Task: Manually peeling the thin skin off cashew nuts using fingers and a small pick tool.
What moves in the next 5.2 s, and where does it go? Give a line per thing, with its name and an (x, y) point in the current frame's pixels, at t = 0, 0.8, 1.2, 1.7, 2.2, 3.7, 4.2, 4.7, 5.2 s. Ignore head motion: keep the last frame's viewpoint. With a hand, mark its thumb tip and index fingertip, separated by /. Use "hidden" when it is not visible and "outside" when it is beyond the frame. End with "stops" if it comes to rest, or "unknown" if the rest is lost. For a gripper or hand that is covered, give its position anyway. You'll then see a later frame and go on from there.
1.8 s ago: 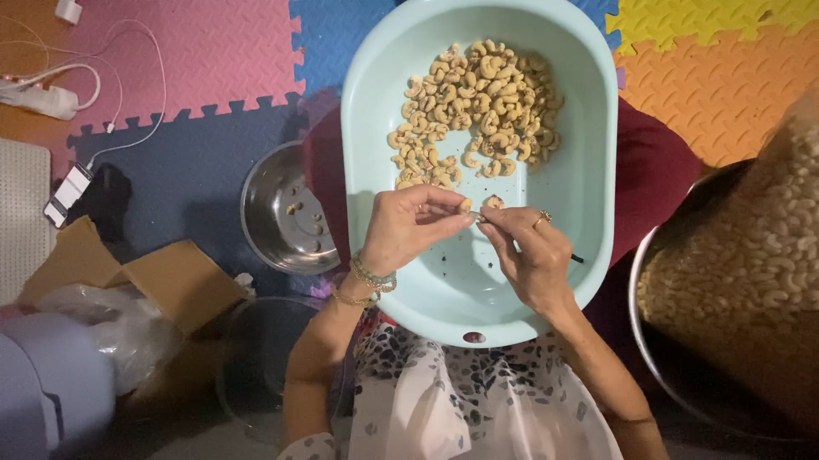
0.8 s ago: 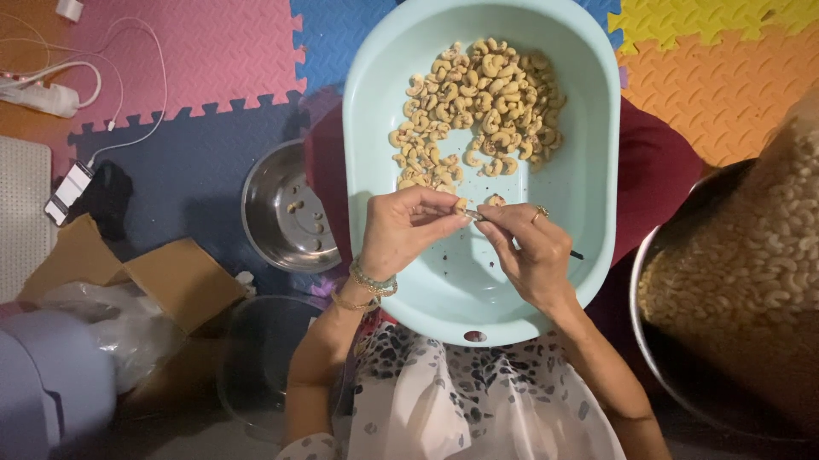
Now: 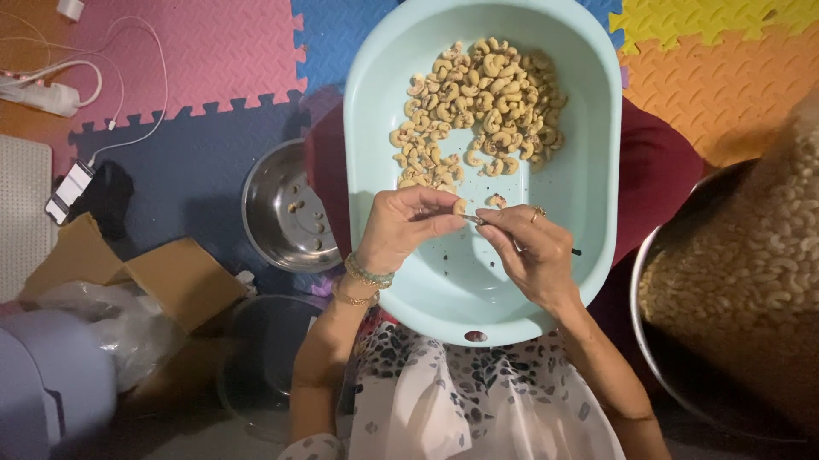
right hand: (484, 224)/(480, 216) (495, 210)/(492, 203) (479, 222)/(478, 216) (482, 221)/(481, 214) (479, 224)/(476, 215) (477, 224)/(474, 215) (492, 212)/(488, 203) (484, 217)/(478, 206) (480, 217)/(477, 210)

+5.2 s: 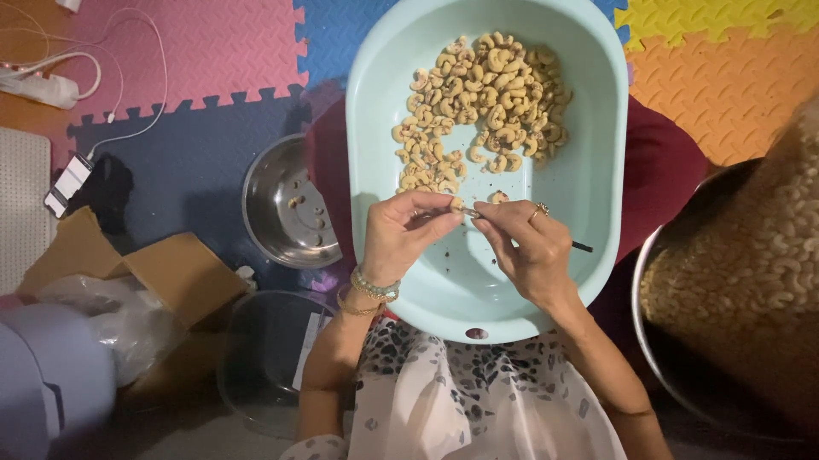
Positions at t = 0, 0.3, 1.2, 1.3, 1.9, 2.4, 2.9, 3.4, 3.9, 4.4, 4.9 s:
right hand: (482, 217)/(478, 209) (489, 205)/(485, 200) (485, 215)/(477, 201) (484, 215)/(477, 201) (488, 219)/(479, 204) (484, 223)/(475, 210) (484, 223)/(477, 212) (486, 218)/(481, 208) (502, 208)/(497, 199) (485, 225)/(479, 214) (485, 229)/(477, 218)

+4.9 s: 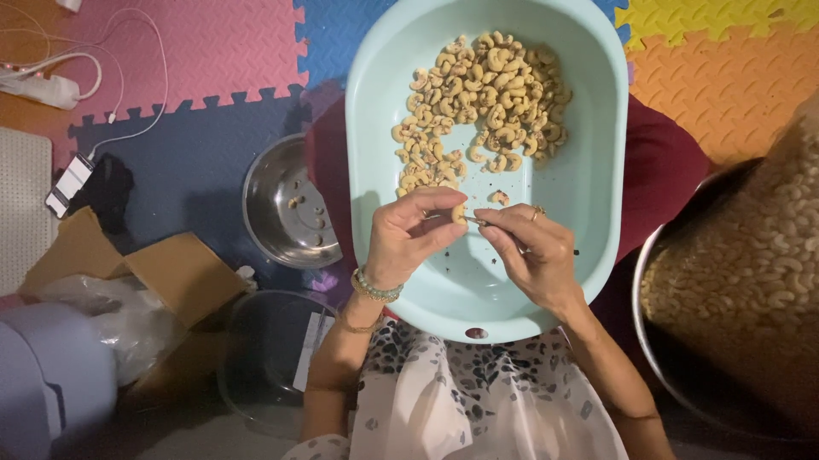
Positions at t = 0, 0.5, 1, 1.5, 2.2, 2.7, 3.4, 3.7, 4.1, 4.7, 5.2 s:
small metal pick tool with black handle: (520, 234) (528, 233) (531, 229) (556, 218) (545, 222) (523, 233) stops
pale cashew nut: (458, 213) (457, 210) (454, 213) (448, 214) (444, 219) (477, 218) (464, 209) stops
left hand: (460, 229)/(459, 201) (455, 229)/(455, 204) (453, 232)/(451, 206) (438, 225)/(449, 203) (436, 218)/(453, 210) (467, 233)/(475, 218) (453, 216)/(461, 205) stops
right hand: (485, 227)/(477, 216) (487, 227)/(480, 217) (488, 216)/(477, 213) (532, 197)/(524, 184) (516, 202)/(512, 190) (477, 222)/(479, 207) (487, 224)/(480, 211) stops

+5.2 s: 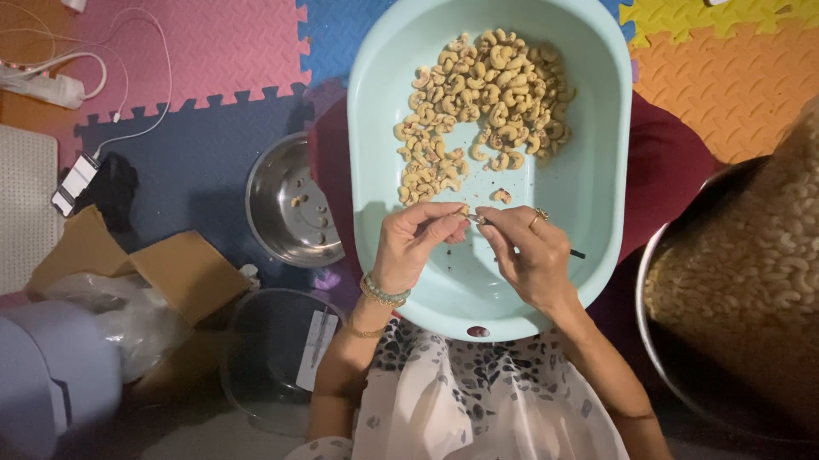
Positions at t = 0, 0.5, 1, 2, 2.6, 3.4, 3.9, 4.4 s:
small metal pick tool with black handle: (523, 236) (532, 224) (550, 221) (549, 218) (531, 221) (539, 232) (542, 246) (545, 244)
pale cashew nut: (463, 211) (464, 229) hidden hidden hidden hidden hidden hidden
cashew nut with brown skin patches: hidden hidden hidden hidden (484, 193) (484, 223) (475, 221) (472, 223)
left hand: (454, 217)/(462, 208) (455, 230)/(462, 222) (309, 207)/(304, 201) (410, 124)/(411, 119) (470, 187)/(479, 177) (481, 232)/(489, 207) (472, 231)/(480, 208) (470, 230)/(476, 208)
right hand: (486, 223)/(479, 214) (503, 205)/(497, 194) (523, 201)/(514, 190) (520, 201)/(512, 189) (479, 212)/(490, 186) (500, 216)/(498, 208) (508, 240)/(497, 230) (501, 239)/(489, 230)

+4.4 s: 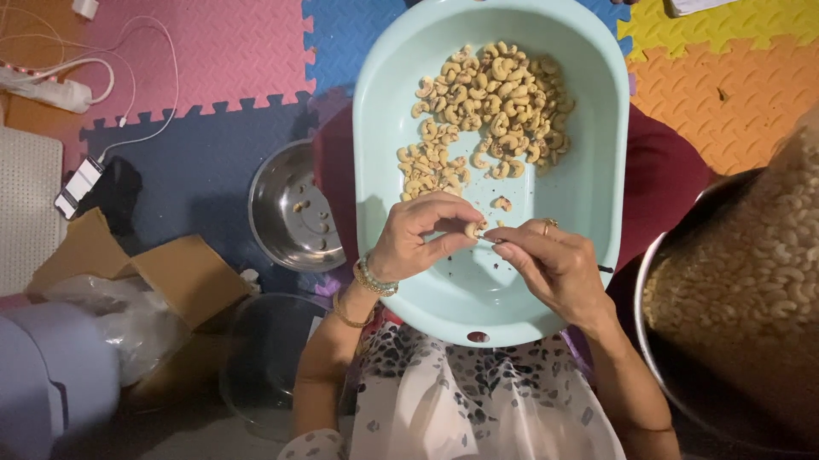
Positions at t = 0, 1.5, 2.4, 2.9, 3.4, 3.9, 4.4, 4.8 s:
small metal pick tool with black handle: (544, 252) (534, 249) (533, 238) (528, 238) (533, 249) (541, 243) (539, 242) (533, 246)
right hand: (501, 246)/(489, 236) (494, 240)/(486, 234) (492, 226)/(486, 213) (487, 227)/(485, 218) (491, 239)/(481, 232) (491, 233)/(487, 226) (492, 234)/(486, 226) (489, 243)/(482, 235)

